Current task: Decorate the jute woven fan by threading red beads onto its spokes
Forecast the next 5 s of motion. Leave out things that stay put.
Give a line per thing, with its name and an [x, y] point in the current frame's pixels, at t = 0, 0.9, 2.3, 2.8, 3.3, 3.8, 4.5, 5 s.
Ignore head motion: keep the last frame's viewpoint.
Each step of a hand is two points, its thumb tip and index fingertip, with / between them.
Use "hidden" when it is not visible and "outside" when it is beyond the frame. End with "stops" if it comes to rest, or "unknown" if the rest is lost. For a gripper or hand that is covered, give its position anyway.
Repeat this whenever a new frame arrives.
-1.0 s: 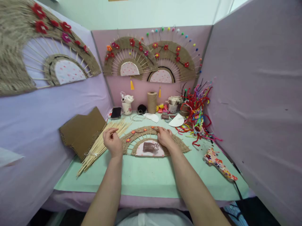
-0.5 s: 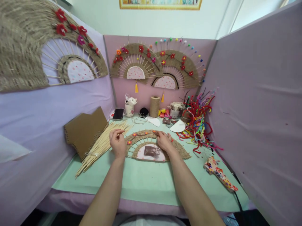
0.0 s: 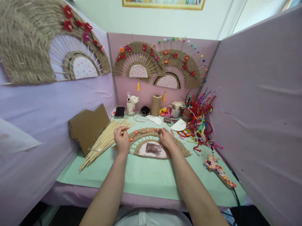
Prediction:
small clear bag of red beads: [153, 149] [149, 137] [150, 139] [145, 134] [143, 134] stops
left hand: [125, 131]/[128, 130] [148, 141]/[151, 133] [150, 143]/[153, 136] [147, 137]/[146, 131] [146, 135]/[144, 129] stops
right hand: [162, 134]/[157, 131] [154, 134]/[154, 129] [160, 131]/[157, 130] [156, 133]/[156, 132] [156, 133]/[160, 135] [156, 132]/[158, 134] [161, 125]/[162, 135] [180, 171]/[174, 173]

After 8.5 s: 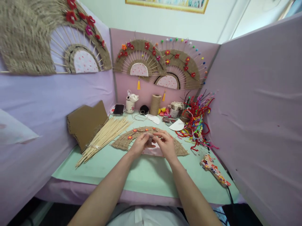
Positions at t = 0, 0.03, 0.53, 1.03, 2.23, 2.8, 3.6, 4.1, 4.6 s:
small clear bag of red beads: [151, 141] [150, 141] [148, 142] [148, 142] [151, 142] [153, 141] [163, 126] [167, 119] [167, 119]
left hand: [149, 133]/[153, 137] [149, 133]/[153, 137] [152, 135]/[149, 140] [149, 134]/[150, 139] [152, 136]/[150, 138] [150, 135]/[151, 136] [132, 126]/[133, 128] [134, 125]/[137, 133] [142, 130]/[143, 135]
right hand: [155, 136]/[154, 135] [154, 136]/[153, 135] [154, 136]/[153, 140] [152, 137]/[151, 135] [156, 137]/[155, 141] [157, 137]/[156, 141] unknown

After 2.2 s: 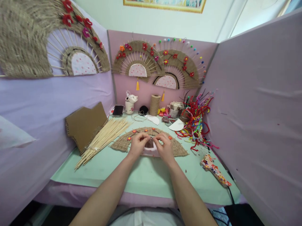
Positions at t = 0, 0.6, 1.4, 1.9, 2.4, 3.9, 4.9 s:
small clear bag of red beads: [150, 143] [152, 142] [162, 127] [166, 120] [166, 120] [166, 120] hidden
bunch of multicolored pipe cleaners: [196, 119] [196, 119] [196, 119] [196, 119] [196, 118] [210, 98] [176, 99]
left hand: [151, 137]/[149, 139] [149, 136]/[150, 137] [131, 127]/[132, 129] [132, 126]/[136, 134] [141, 130]/[142, 136] [168, 125]/[165, 119] [175, 107]/[172, 103]

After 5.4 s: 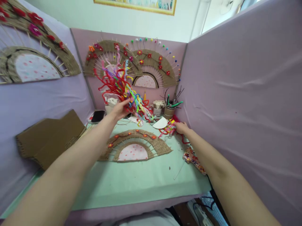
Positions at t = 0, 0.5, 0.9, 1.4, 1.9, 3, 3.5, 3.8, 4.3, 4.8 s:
bunch of multicolored pipe cleaners: [126, 94] [127, 117] [137, 123] [147, 128] [150, 125] [150, 126] [150, 125] [162, 121] [177, 123] [176, 116]
bunch of mostly red pipe cleaners: hidden hidden hidden hidden hidden hidden hidden hidden [99, 110] [121, 118]
left hand: [132, 100]/[133, 99] [127, 118]/[129, 118] [144, 129]/[140, 124] [140, 126]/[140, 126] [146, 122]/[146, 120] [151, 124]/[149, 121] [152, 125]/[152, 122] unknown
right hand: [176, 129]/[172, 126] [173, 128]/[170, 117] [142, 134]/[147, 132] [155, 127]/[156, 129] [158, 126]/[157, 126] [148, 126]/[150, 123] [150, 124]/[151, 123] [158, 121]/[157, 119] [172, 118]/[172, 118] [169, 111]/[168, 112]

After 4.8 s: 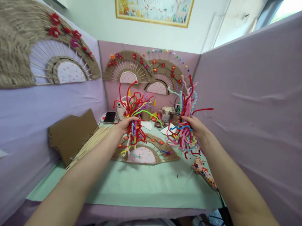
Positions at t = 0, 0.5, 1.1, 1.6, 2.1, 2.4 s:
bunch of multicolored pipe cleaners: [187, 122] [173, 119] [184, 118] [184, 117] [199, 117] [193, 119]
bunch of mostly red pipe cleaners: [134, 119] [155, 128] [164, 130] [162, 128] [159, 118] [169, 117]
left hand: [138, 119]/[139, 118] [160, 128]/[159, 128] [170, 130]/[171, 129] [165, 126]/[165, 127] [161, 114]/[161, 115] [171, 117]/[171, 117]
right hand: [180, 117]/[179, 118] [167, 117]/[166, 116] [175, 117]/[174, 117] [177, 115]/[176, 116] [191, 112]/[196, 118] [185, 117]/[188, 120]

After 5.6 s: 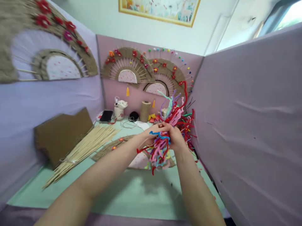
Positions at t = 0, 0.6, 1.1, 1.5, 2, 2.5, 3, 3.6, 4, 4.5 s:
bunch of multicolored pipe cleaners: [164, 131] [140, 148] [141, 176] [140, 178] [82, 176] [84, 186] [108, 183] [50, 160] [101, 176] [89, 169]
right hand: [163, 123]/[162, 126] [146, 145]/[144, 148] unknown

